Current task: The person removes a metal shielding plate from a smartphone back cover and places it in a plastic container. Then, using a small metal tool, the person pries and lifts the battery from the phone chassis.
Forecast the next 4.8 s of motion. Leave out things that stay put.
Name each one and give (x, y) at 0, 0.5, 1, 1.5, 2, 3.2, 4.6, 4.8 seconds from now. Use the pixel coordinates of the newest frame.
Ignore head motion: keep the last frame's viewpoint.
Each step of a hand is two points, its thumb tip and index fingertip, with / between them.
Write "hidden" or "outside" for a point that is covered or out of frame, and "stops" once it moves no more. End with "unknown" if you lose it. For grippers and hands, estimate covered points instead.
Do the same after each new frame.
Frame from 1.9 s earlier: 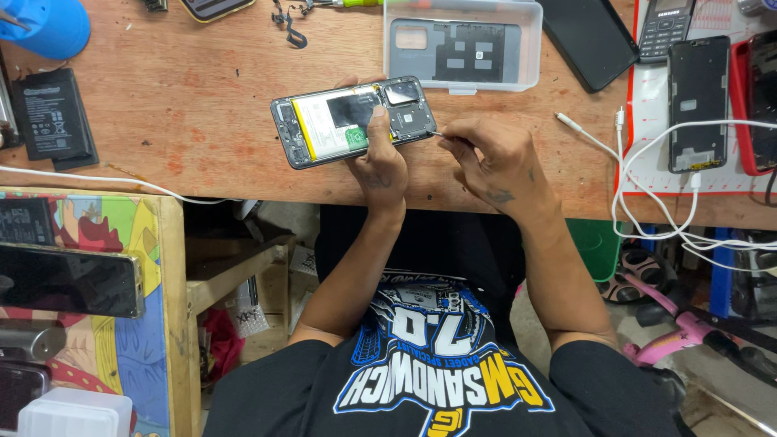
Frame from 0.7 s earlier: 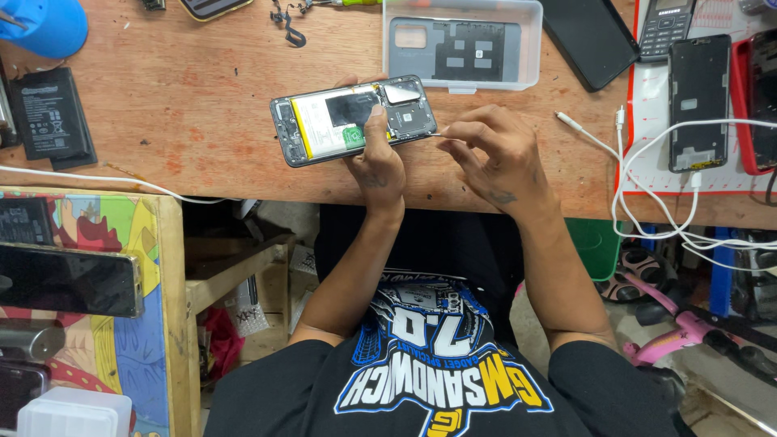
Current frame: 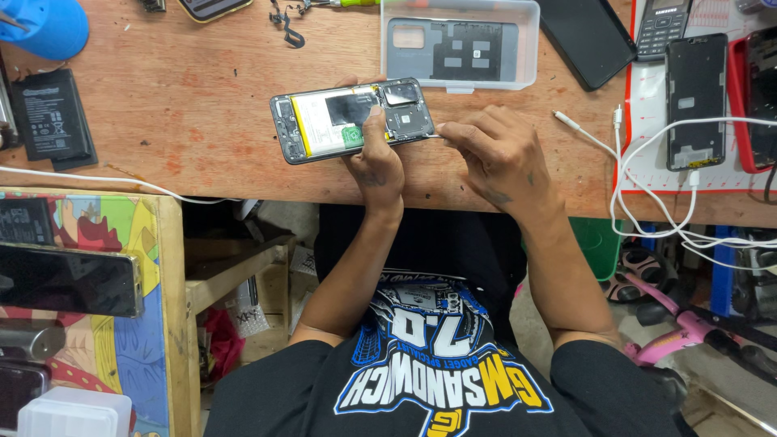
opened smartphone with exposed battery: (352, 120) (353, 121) (352, 122) (353, 124) (351, 125) (351, 122) (376, 116) (379, 116)
small metal pry tool: (449, 138) (451, 138) (447, 140) (447, 138) (446, 141) (454, 142) (474, 145) (477, 152)
left hand: (374, 111)/(356, 82) (377, 114)/(356, 79) (376, 117)/(352, 81) (377, 118)/(355, 86) (376, 120)/(354, 85) (374, 120)/(359, 87) (376, 125)/(409, 83) (376, 125)/(410, 88)
right hand: (447, 139)/(444, 129) (449, 142)/(445, 130) (444, 141)/(442, 129) (439, 141)/(441, 132) (436, 144)/(441, 126) (455, 147)/(454, 133) (468, 151)/(474, 137) (482, 157)/(473, 143)

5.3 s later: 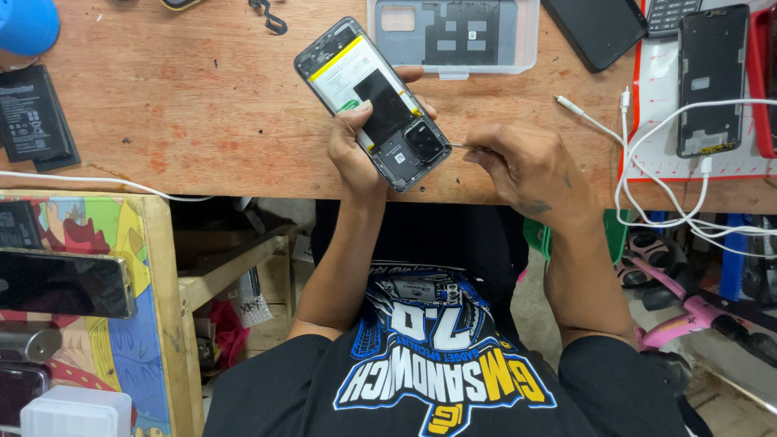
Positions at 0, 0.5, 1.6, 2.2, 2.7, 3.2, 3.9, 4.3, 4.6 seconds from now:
left hand: (365, 109)/(408, 69) (366, 104)/(414, 69) (374, 108)/(415, 69) (394, 131)/(416, 62) stops

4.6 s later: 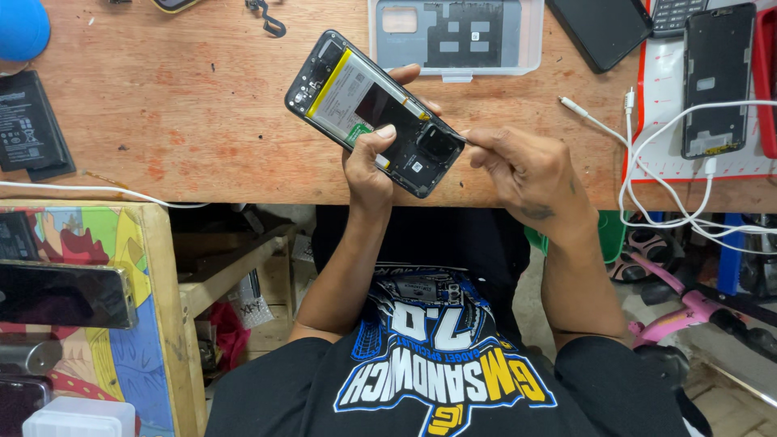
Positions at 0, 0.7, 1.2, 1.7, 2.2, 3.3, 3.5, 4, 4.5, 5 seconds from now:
opened smartphone with exposed battery: (374, 114) (377, 113) (376, 112) (375, 113) (378, 113) (380, 114) (382, 114) (386, 114) (390, 116) (396, 119)
left hand: (390, 136)/(400, 72) (390, 135)/(407, 78) (391, 135)/(406, 76) (388, 135)/(405, 76) (390, 135)/(409, 78) (393, 139)/(410, 77) (395, 139)/(413, 77) (397, 140)/(426, 80) (400, 142)/(426, 83) (402, 141)/(437, 88)
right hand: (474, 155)/(473, 132) (466, 157)/(473, 130) (474, 150)/(476, 127) (476, 149)/(472, 134) (477, 150)/(476, 138) (472, 149)/(478, 134) (470, 150)/(470, 126) (489, 142)/(475, 126) (478, 145)/(474, 134) (478, 151)/(481, 141)

